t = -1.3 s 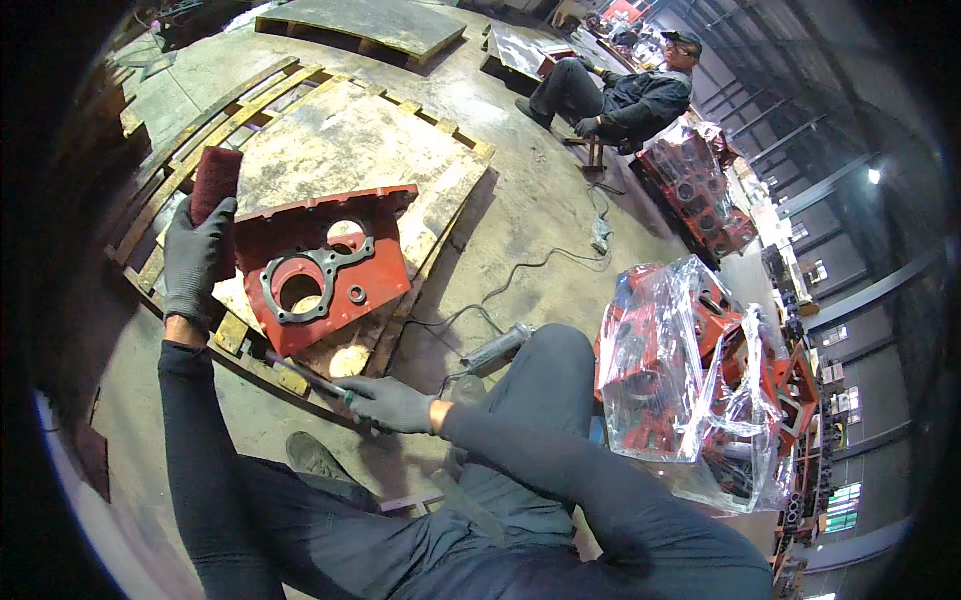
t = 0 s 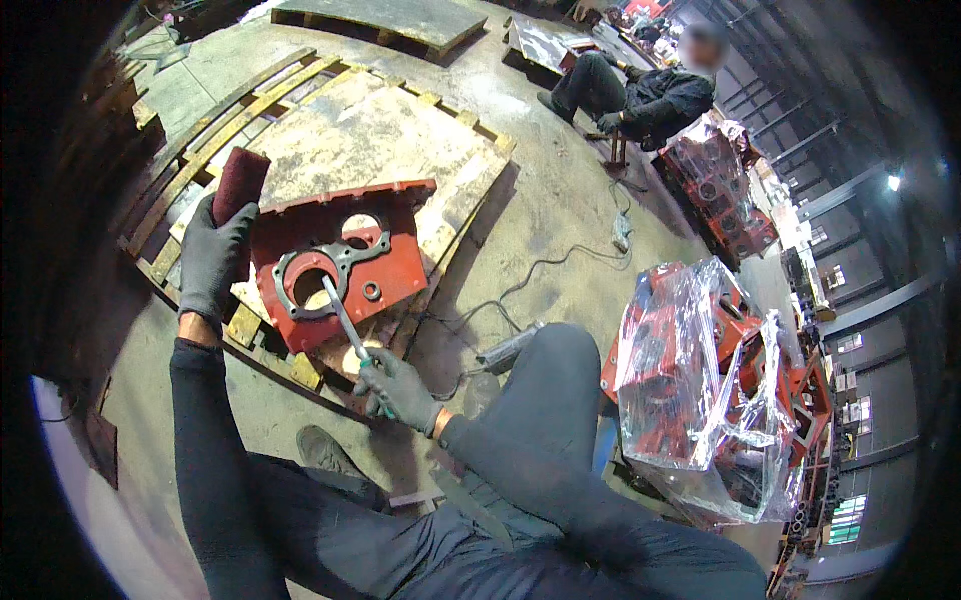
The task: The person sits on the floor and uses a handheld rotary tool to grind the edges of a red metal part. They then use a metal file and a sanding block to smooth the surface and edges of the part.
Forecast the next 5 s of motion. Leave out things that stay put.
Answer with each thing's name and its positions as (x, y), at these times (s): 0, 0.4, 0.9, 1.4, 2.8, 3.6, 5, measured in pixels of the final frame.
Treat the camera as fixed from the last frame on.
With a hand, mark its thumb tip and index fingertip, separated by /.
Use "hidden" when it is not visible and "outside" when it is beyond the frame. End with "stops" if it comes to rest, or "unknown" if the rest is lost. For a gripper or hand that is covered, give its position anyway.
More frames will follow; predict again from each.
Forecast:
maroon abrasive sanding pad: (240, 183) (230, 185) (202, 183) (218, 177) (211, 169) (213, 176) (220, 187)
metal file with green handle: (353, 336) (347, 335) (317, 353) (313, 348) (310, 356) (316, 347) (336, 395)
left hand: (249, 205)/(236, 199) (237, 206)/(225, 197) (223, 200)/(206, 206) (238, 194)/(220, 201) (231, 190)/(214, 197) (230, 196)/(213, 203) (236, 205)/(227, 204)
right hand: (362, 369)/(358, 354) (362, 370)/(358, 356) (326, 382)/(326, 348) (320, 378)/(323, 347) (321, 385)/(322, 359) (327, 374)/(327, 348) (356, 410)/(346, 387)

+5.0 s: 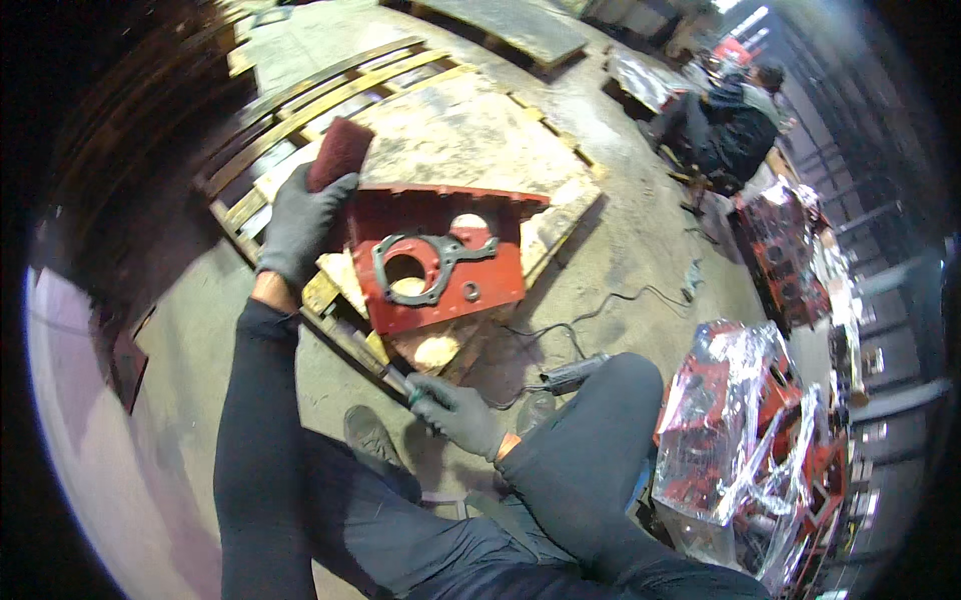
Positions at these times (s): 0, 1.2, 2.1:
maroon abrasive sanding pad: (339, 153) (367, 161) (369, 162)
left hand: (356, 176)/(341, 172) (372, 188)/(355, 177) (372, 189)/(354, 172)
right hand: (423, 404)/(417, 380) (443, 385)/(444, 379) (432, 380)/(436, 374)

